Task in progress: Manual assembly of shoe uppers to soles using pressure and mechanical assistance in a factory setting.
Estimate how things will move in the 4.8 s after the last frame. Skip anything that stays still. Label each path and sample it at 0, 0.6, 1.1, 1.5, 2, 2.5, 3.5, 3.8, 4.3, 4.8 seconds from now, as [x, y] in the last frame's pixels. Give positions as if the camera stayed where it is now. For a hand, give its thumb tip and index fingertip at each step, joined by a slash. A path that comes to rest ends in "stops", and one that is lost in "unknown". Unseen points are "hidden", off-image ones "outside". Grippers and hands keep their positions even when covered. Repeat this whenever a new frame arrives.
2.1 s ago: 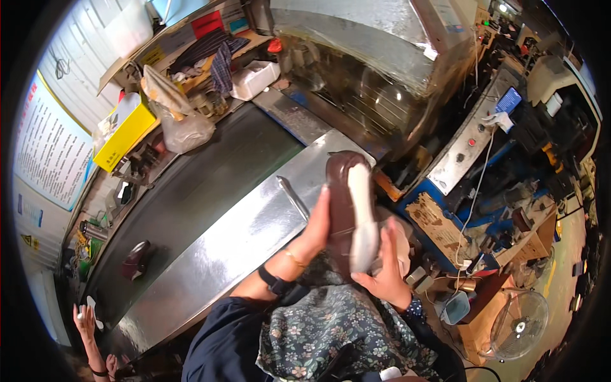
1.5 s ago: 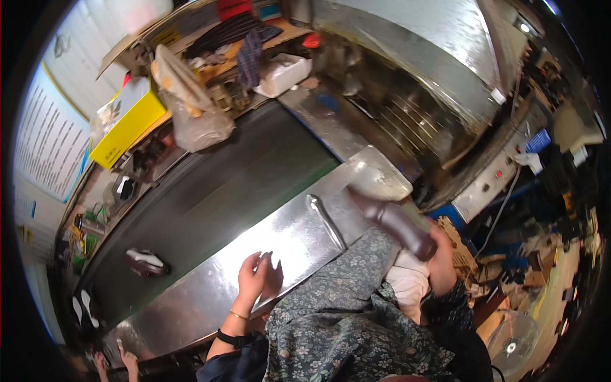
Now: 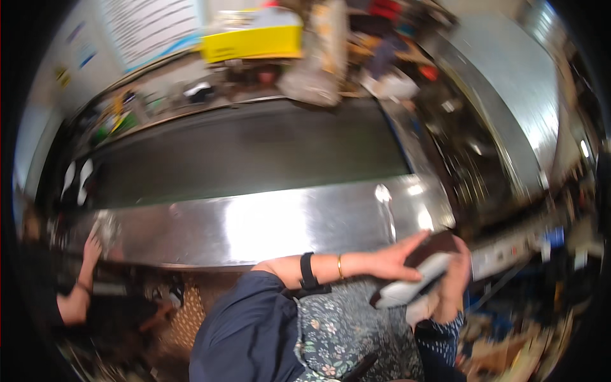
brown leather shoe on last: [418, 271] [437, 273] [423, 281] [429, 286] [429, 276] [424, 275] [536, 286] [540, 313] [540, 308] [546, 303]
left hand: [414, 277]/[421, 231] [414, 267]/[419, 238] [414, 262]/[415, 246] [416, 260]/[417, 244] [401, 241]/[404, 239] [385, 260]/[377, 259] [381, 290]/[394, 279] [375, 289]/[382, 285] stops
right hand: [454, 253]/[456, 239] [420, 260]/[425, 248] [410, 279]/[394, 280] [409, 279]/[405, 280] [403, 277]/[406, 270] [402, 275]/[408, 268] [507, 310]/[524, 301] [538, 312]/[547, 310] [526, 311]/[541, 306] [535, 304]/[547, 301]

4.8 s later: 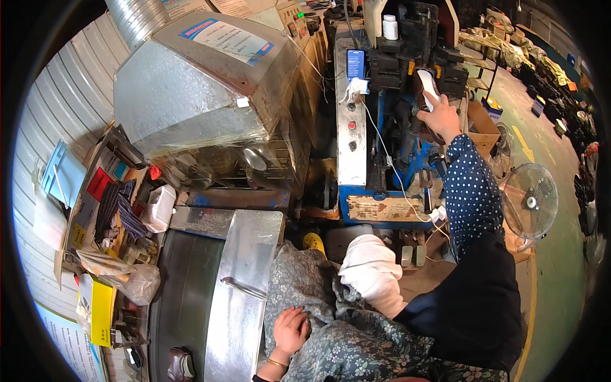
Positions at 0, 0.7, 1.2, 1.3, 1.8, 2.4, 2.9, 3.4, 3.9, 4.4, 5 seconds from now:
brown leather shoe on last: [428, 95] hidden hidden hidden hidden hidden hidden [425, 126] stops
brown leather shoe on last: [180, 366] [180, 366] [180, 361] [175, 358] [176, 347] [248, 330] [254, 322] [270, 321] [275, 321] [272, 317] [271, 313]
left hand: [306, 323]/[306, 316] [231, 348]/[225, 344] [195, 379]/outside [202, 376]/[193, 379] [210, 349]/[220, 336] [289, 303]/[255, 285] [295, 298]/[264, 284] [281, 295]/[270, 277] [288, 292]/[280, 277] [255, 290]/[265, 276] [293, 304]/[273, 294]
right hand: [422, 115]/[427, 92] [428, 85]/[417, 74] [390, 249]/[392, 246] [391, 252]/[393, 249] [292, 235]/[289, 228] [273, 295]/[265, 282] [278, 290]/[265, 284] [318, 279]/[317, 291] [303, 294]/[304, 285] [304, 301]/[300, 282] [300, 301]/[301, 280]

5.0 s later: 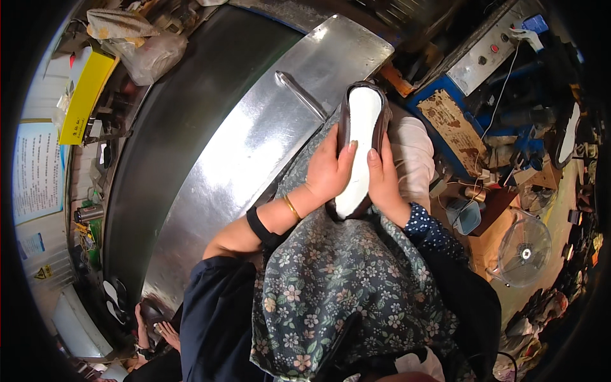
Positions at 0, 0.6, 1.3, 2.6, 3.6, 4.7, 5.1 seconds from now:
brown leather shoe on last: [566, 135] [566, 135] [444, 106] outside stops
brown leather shoe on last: [361, 150] [262, 132] [260, 139] [271, 121] [575, 132] stops
left hand: [355, 150]/[333, 123] [270, 193]/[243, 159] [356, 121]/[368, 104] [270, 123]/[272, 109] [337, 187]/[338, 170] [335, 172]/[334, 167] [337, 165]/[336, 162]
right hand: [371, 152]/[381, 130] [535, 100]/[540, 91] [424, 185]/[476, 145] [308, 144]/[316, 108] [563, 142]/[576, 127] [546, 137]/[566, 128] [552, 132]/[570, 125]

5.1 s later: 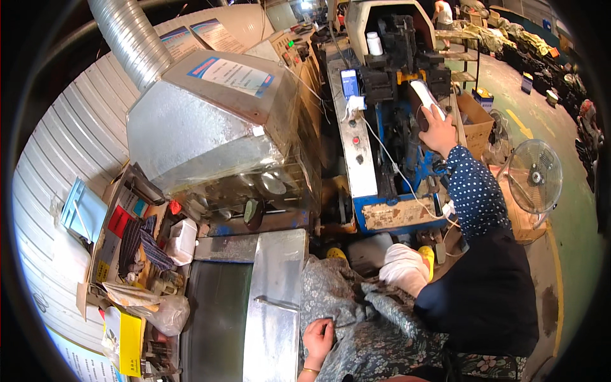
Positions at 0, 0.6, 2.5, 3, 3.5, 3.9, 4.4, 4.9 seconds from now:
brown leather shoe on last: [427, 107] [418, 91] hidden hidden [451, 96] [387, 188] [304, 321] [322, 284]
left hand: [331, 324]/[330, 323] [328, 326]/[326, 327] [295, 354]/[276, 353] [293, 354]/[275, 353] [296, 355]/[278, 354] [296, 342]/[283, 338] [278, 311]/[294, 301] [291, 318]/[274, 310]
right hand: [424, 134]/[424, 107] [418, 113]/[417, 90] unknown

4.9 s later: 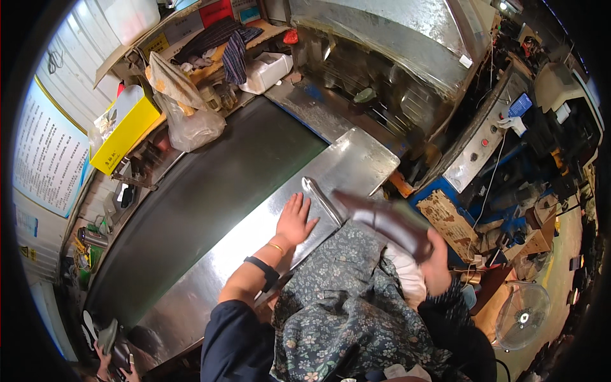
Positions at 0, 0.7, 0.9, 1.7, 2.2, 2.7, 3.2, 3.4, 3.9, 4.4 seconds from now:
brown leather shoe on last: [387, 222] [372, 115] stops
right hand: [429, 228]/[416, 220] [329, 235]/[327, 229] [329, 229]/[328, 225] [332, 229]/[329, 223] [334, 229]/[331, 216] stops

